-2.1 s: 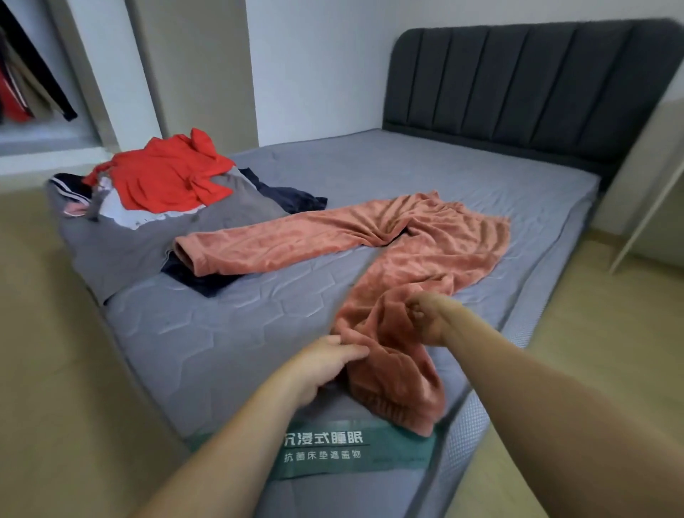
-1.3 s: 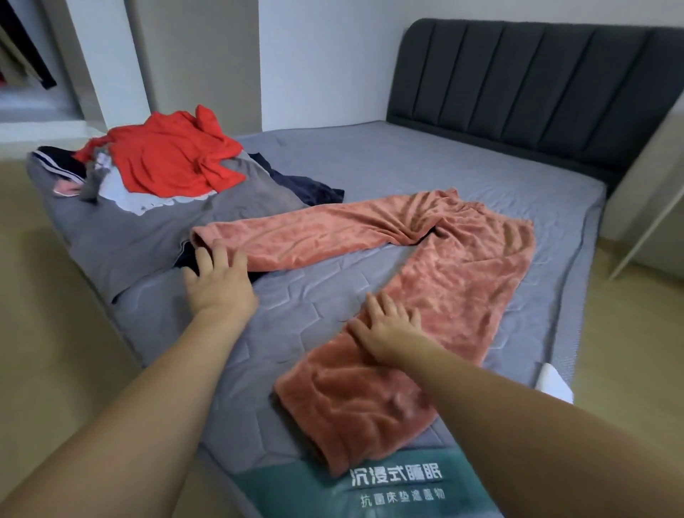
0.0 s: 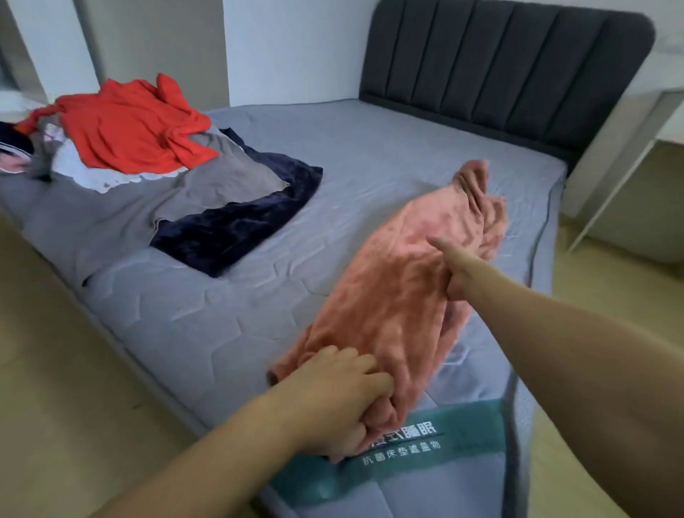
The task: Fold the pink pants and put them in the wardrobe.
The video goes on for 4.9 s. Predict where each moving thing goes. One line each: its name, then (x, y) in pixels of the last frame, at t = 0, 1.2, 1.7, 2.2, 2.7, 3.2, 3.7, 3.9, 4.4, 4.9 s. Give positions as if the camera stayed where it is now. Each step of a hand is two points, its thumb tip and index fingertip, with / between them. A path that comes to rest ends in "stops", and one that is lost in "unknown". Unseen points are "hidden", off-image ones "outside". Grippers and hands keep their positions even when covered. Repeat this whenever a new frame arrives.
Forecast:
pink fleece pants: (401, 288) (427, 253) (451, 237) (442, 249) (446, 244) (459, 228) (459, 226) (450, 226) (465, 232) (450, 255)
left hand: (363, 421)/(383, 398) (467, 294)/(449, 292) (478, 279)/(466, 275) (473, 206)/(473, 210) (466, 189)/(464, 189) (476, 204)/(470, 202) (481, 197)/(479, 199) (472, 192)/(472, 185) (486, 214)/(467, 206) (470, 223)/(457, 207)
right hand: (427, 236)/(420, 259) (480, 229)/(476, 225) (492, 203)/(490, 200) (507, 201)/(514, 205) (494, 204)/(495, 206) (497, 212)/(499, 200) (494, 205)/(496, 207) (497, 204)/(499, 207) (493, 207)/(497, 211) (481, 229)/(474, 218)

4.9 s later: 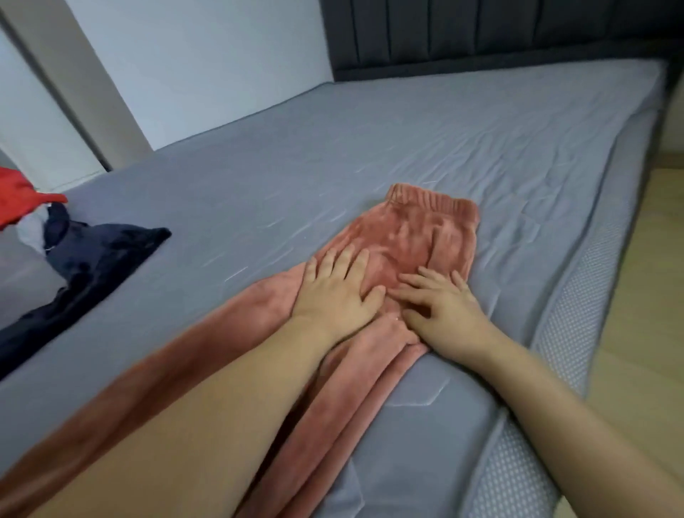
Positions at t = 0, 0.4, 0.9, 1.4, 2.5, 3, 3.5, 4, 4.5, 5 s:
pink fleece pants: (337, 368) (250, 420) outside hidden (310, 361) (373, 319) (335, 308) (326, 333) outside hidden
left hand: (381, 283)/(365, 248) (155, 392)/(144, 397) outside outside (315, 199)/(303, 208) (379, 220)/(361, 232) (405, 400)/(365, 304) (224, 345)/(213, 342) outside unknown
right hand: (399, 300)/(385, 274) (301, 362)/(338, 331) outside unknown

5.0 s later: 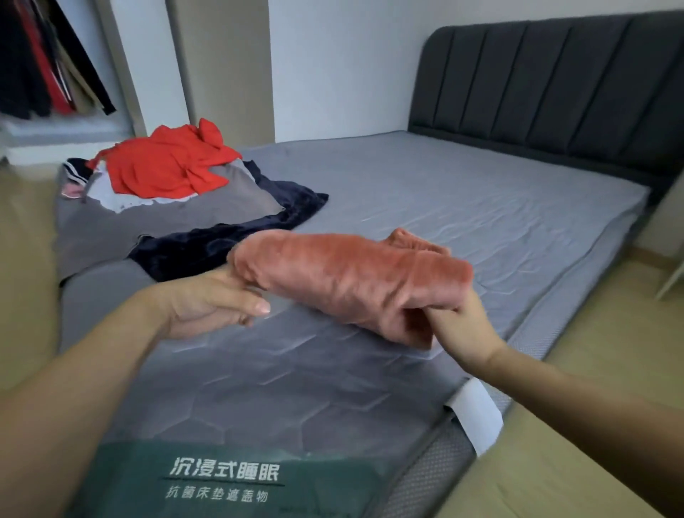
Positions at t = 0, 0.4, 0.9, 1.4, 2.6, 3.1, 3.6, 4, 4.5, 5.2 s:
pink fleece pants: (353, 280) (438, 241) (420, 263) outside outside outside outside outside outside outside
left hand: (269, 325)/(292, 287) (394, 222)/(378, 222) (395, 239)/(379, 253) outside outside outside outside outside outside outside
right hand: (402, 287)/(400, 274) (437, 236)/(440, 233) (439, 267)/(431, 270) outside outside outside outside outside outside outside

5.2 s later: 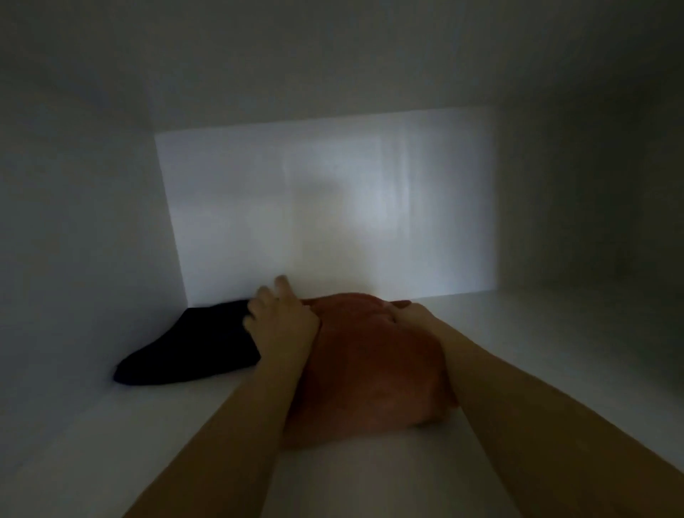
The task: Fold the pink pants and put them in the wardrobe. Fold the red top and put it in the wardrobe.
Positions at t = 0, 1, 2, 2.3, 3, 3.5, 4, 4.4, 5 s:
pink fleece pants: (363, 368) (350, 315) hidden hidden hidden hidden hidden hidden hidden
left hand: (303, 311)/(281, 288) (305, 271)/(304, 272) outside unknown
right hand: (382, 302)/(379, 316) (393, 261)/(400, 278) unknown

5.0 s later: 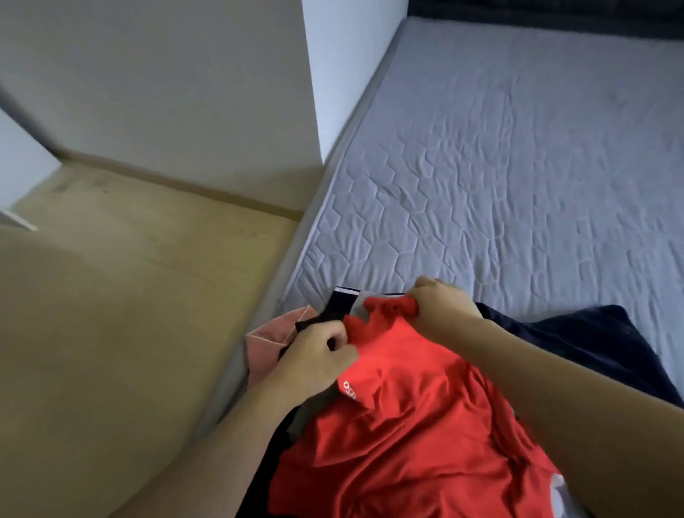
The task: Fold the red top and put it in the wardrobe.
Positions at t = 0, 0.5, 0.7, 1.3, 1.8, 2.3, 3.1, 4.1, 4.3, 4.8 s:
red polo shirt: (411, 433) hidden hidden hidden hidden hidden outside outside outside outside

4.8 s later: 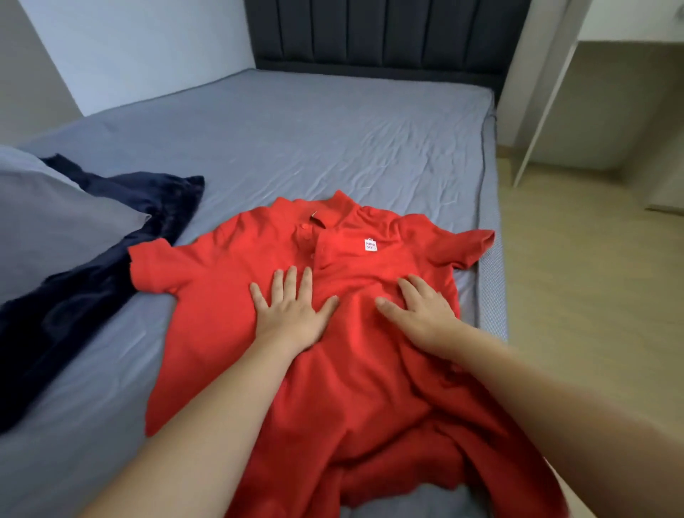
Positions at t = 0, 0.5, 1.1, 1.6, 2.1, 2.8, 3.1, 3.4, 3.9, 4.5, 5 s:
red polo shirt: (331, 347) (318, 354) (312, 469) (323, 405) (313, 375) (316, 336) (342, 342) (341, 341) (335, 312) (321, 305) (325, 345)
left hand: (337, 296)/(306, 267) outside/(285, 449) outside (210, 503)/(175, 443) (208, 321)/(172, 318) (242, 288)/(248, 271) (256, 283)/(259, 237) (257, 292)/(261, 256) (281, 212)/(271, 205) (274, 230)/(273, 224) (299, 265)/(295, 240)
right hand: (374, 300)/(398, 277) (441, 406)/(464, 367) outside/(581, 499) (342, 432)/(354, 367) (305, 315)/(316, 276) (362, 245)/(381, 226) (442, 264)/(475, 271) (428, 241)/(429, 225) (348, 213)/(361, 198) (372, 211)/(360, 214) (332, 257)/(338, 232)

